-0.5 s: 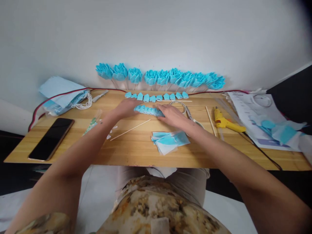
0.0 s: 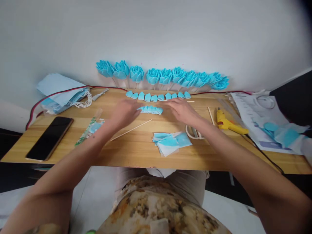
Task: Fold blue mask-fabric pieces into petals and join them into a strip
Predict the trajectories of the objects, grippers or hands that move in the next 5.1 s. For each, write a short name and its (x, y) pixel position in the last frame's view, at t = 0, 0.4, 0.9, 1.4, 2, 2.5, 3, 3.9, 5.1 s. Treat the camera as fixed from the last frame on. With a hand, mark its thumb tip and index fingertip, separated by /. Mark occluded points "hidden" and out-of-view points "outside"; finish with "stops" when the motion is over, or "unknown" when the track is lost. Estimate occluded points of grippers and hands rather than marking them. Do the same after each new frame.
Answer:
white-handled scissors: (193, 129) (193, 129) (193, 129) (193, 129) (194, 124) (199, 119) (200, 120) (202, 122) (202, 122)
left hand: (139, 109)/(143, 105) (148, 115)/(154, 112) (148, 117)/(151, 118) (152, 114)/(152, 116) (144, 119)/(141, 121) (135, 128)/(131, 133) (144, 125)/(138, 129) (154, 100)/(157, 95) (156, 110)/(160, 110)
right hand: (172, 108)/(163, 105) (169, 108)/(159, 107) (163, 109)/(155, 110) (204, 101)/(192, 99) (193, 131)/(195, 122) (201, 125)/(205, 118) (186, 115)/(181, 108) (160, 101)/(156, 89) unknown

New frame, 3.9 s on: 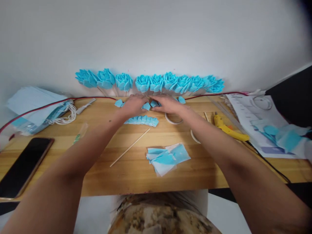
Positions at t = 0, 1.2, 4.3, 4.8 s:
left hand: (146, 109)/(149, 103) (146, 127)/(151, 125) unknown

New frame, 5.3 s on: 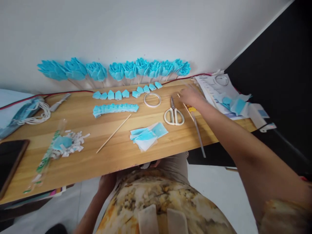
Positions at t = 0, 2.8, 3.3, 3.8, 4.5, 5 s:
right hand: (179, 98)/(179, 96) (153, 108)/(150, 104) (147, 102)/(146, 99) (96, 104)/(99, 108) (98, 109)/(97, 108) (101, 108)/(98, 106)

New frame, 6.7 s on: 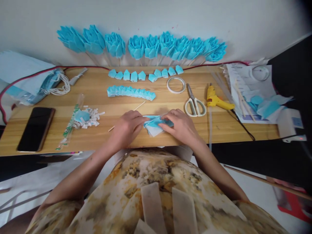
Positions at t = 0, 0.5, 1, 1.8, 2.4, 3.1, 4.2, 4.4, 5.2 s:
single blue fabric piece: hidden hidden hidden (159, 125) (162, 122) (163, 118) (168, 116) (161, 108) (151, 91)
stack of blue fabric pieces: (156, 125) (158, 126) (161, 126) (157, 130) (159, 130) (159, 129) (155, 127) (156, 124) (156, 124)
left hand: (143, 121)/(149, 119) (155, 124)/(154, 124) (153, 122)/(153, 123) (152, 122)/(153, 123) (154, 119)/(158, 120) (156, 121)/(158, 121) (150, 116)/(152, 117) (144, 98)/(150, 97) (154, 90)/(150, 92)
right hand: (160, 124)/(162, 121) (160, 127)/(159, 128) (163, 138)/(160, 137) (165, 129)/(161, 130) (167, 132)/(163, 131) (164, 121)/(162, 118) (176, 108)/(177, 111) (169, 100)/(169, 102) (170, 80)/(164, 89)

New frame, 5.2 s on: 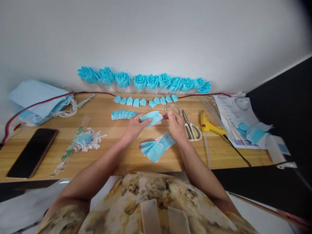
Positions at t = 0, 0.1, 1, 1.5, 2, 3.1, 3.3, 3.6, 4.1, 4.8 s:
single blue fabric piece: (152, 118) (151, 118) (151, 122) stops
left hand: (154, 119)/(150, 119) (153, 118)/(150, 119) (153, 118)/(152, 116) (150, 115)/(148, 120) (148, 114)/(146, 119) (150, 117)/(147, 122) (149, 116)/(146, 120) (150, 116)/(147, 122) (150, 115)/(147, 122) (149, 113)/(145, 123)
right hand: (168, 111)/(162, 116) (165, 113)/(164, 120) (157, 120)/(158, 124) (156, 120)/(157, 125) (159, 117)/(157, 126) (153, 124)/(159, 128) (153, 122)/(159, 128) (157, 118)/(156, 124) (158, 118)/(157, 121) (161, 116)/(159, 111)

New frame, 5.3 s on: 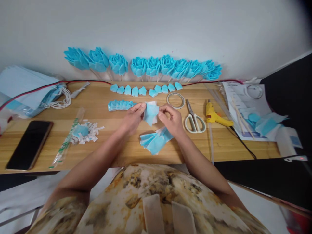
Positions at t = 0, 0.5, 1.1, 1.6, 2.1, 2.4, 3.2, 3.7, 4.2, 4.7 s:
single blue fabric piece: (151, 112) (148, 111) (153, 119) (152, 117) (153, 116) (152, 116) (151, 117) (152, 115) stops
left hand: (148, 102)/(147, 111) (143, 100)/(141, 111) (153, 111)/(154, 115) (149, 107)/(150, 110) (153, 111)/(152, 112) (155, 112)/(153, 111) (149, 107)/(147, 111) (140, 101)/(138, 109) (62, 100)/(65, 120) (70, 126)/(76, 122)
right hand: (158, 112)/(158, 115) (155, 114)/(158, 118) (151, 118)/(149, 103) (153, 114)/(152, 112) (155, 111)/(154, 111) (155, 112)/(153, 112) (154, 113)/(152, 113) (157, 110)/(156, 110) stops

